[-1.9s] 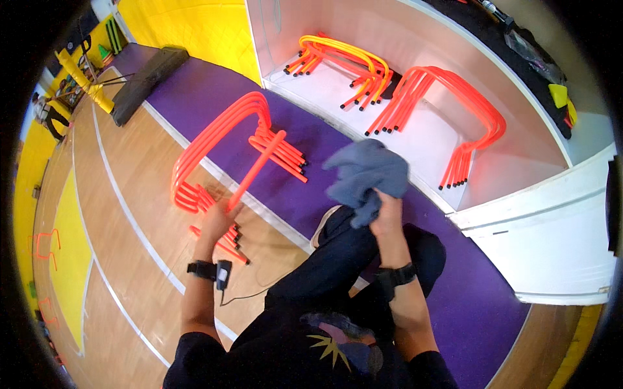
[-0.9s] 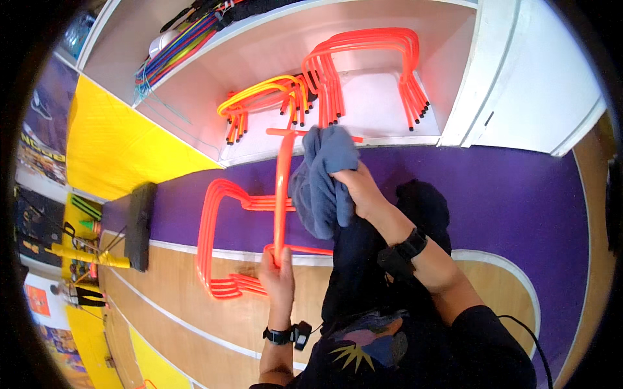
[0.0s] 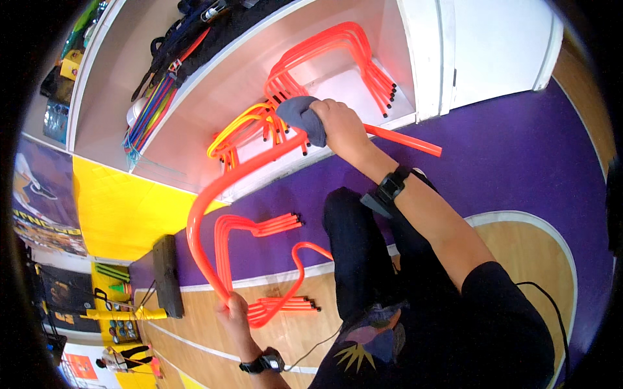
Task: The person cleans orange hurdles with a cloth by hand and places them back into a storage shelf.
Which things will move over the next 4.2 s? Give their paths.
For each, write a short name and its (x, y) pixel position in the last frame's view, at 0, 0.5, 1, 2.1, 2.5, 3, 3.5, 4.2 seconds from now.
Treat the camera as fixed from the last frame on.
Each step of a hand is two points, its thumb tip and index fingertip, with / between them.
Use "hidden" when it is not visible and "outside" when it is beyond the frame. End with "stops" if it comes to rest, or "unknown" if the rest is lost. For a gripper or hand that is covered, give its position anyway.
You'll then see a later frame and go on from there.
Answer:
blue-grey cloth: (302, 117) (300, 188) (231, 249) (330, 195) (342, 183) (337, 157) (345, 127) (345, 120)
orange hurdle: (195, 233) (171, 200) (105, 227) (248, 122) (304, 96) (313, 81) (321, 62) (319, 49)
left hand: (234, 294)/(241, 300) (189, 244)/(199, 252) (131, 265)/(151, 278) (230, 178)/(217, 180) (285, 121)/(275, 117) (297, 94)/(293, 89) (303, 75)/(298, 72) (309, 66)/(303, 58)
right hand: (326, 124)/(322, 109) (304, 200)/(304, 177) (243, 248)/(228, 244) (335, 193)/(329, 182) (347, 171)/(343, 166) (339, 154)/(340, 144) (344, 127)/(349, 121) (345, 122)/(348, 117)

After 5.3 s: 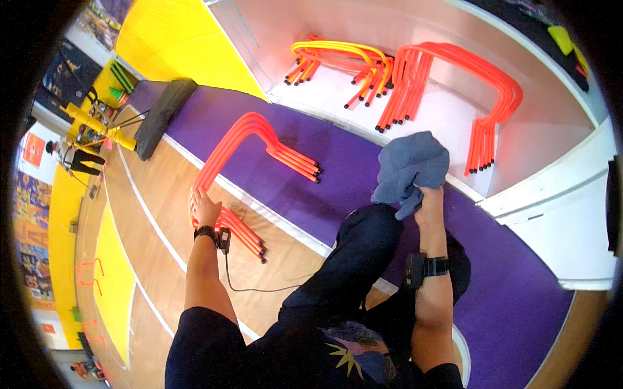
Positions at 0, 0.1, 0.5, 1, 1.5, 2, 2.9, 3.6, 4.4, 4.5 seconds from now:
blue-grey cloth: (411, 170) (402, 169) (292, 230) (331, 184) (376, 208) (401, 134) (304, 195) (294, 146) (402, 198) (404, 197)
orange hurdle: (218, 163) (212, 170) (277, 200) (290, 230) (313, 214) (229, 194) (90, 152) hidden (487, 135) (489, 140)
left hand: (217, 205)/(197, 190) (218, 205)/(202, 193) (274, 233)/(268, 234) (275, 272)/(266, 273) (274, 249)/(264, 255) (223, 257)/(216, 265) (169, 130)/(173, 151) (57, 196)/(77, 203) (352, 112)/(338, 98) (362, 114)/(347, 99)
right hand: (413, 177)/(418, 161) (408, 178)/(414, 159) (290, 221)/(294, 210) (349, 156)/(336, 161) (363, 202)/(394, 180) (393, 150)/(415, 129) (301, 211)/(314, 179) (309, 138)/(302, 121) (416, 199)/(415, 190) (418, 197)/(416, 189)

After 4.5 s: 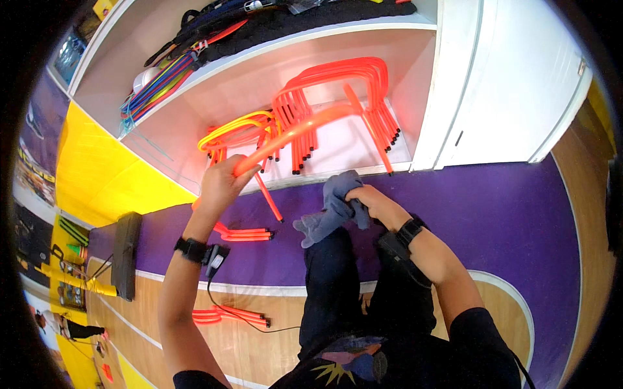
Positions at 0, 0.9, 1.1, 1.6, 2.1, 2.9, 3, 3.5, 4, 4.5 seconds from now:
blue-grey cloth: (334, 206) (341, 173) (342, 167) (346, 154) (346, 150) (327, 182) (325, 185) (313, 192) (267, 252) (292, 251)
orange hurdle: (290, 134) (328, 96) (333, 87) (335, 83) (330, 82) (316, 84) stops
orange hurdle: hidden hidden hidden hidden hidden (187, 268) (187, 268) (261, 259) (285, 283) (294, 277)
left hand: (255, 170)/(242, 166) (308, 109)/(299, 105) (315, 97)/(306, 95) (315, 94)/(310, 86) (298, 102)/(294, 86) (203, 301)/(181, 299) (204, 301)/(183, 297) (257, 294)/(255, 297) (284, 308)/(278, 312) (288, 302)/(282, 304)
right hand: (343, 199)/(339, 194) (341, 176)/(343, 168) (342, 170)/(344, 162) (344, 158)/(347, 153) (344, 156)/(345, 150) (341, 173)/(339, 167) (337, 177)/(335, 170) (316, 193)/(316, 185) (262, 244)/(261, 239) (289, 234)/(284, 231)

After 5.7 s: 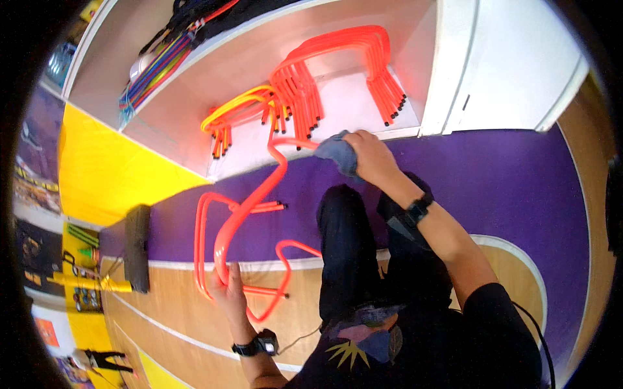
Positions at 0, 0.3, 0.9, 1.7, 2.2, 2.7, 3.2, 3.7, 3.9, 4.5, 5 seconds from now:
blue-grey cloth: (338, 153) (320, 166) (253, 248) (297, 240) (308, 193) (363, 175) (362, 165) (343, 160) (336, 154) (344, 137) (343, 133)
orange hurdle: (231, 227) (204, 190) (96, 160) (120, 192) (143, 179) (137, 128) (250, 131) (328, 99) (328, 73) (316, 59) (327, 59)
left hand: (232, 264)/(233, 274) (216, 215)/(211, 218) (120, 157)/(135, 189) (216, 274)/(226, 283) (196, 256)/(212, 274) (186, 236)/(196, 245) (219, 237)/(216, 242) (283, 123)/(272, 124) (289, 95)/(280, 93) (274, 79)/(268, 77) (295, 76)/(283, 64)
right hand: (351, 158)/(349, 142) (328, 179)/(328, 153) (256, 238)/(241, 233) (306, 239)/(295, 230) (319, 182)/(314, 172) (378, 164)/(385, 152) (372, 167)/(373, 153) (357, 164)/(356, 154) (354, 159)/(353, 149) (361, 144)/(360, 133) (359, 140)/(359, 131)

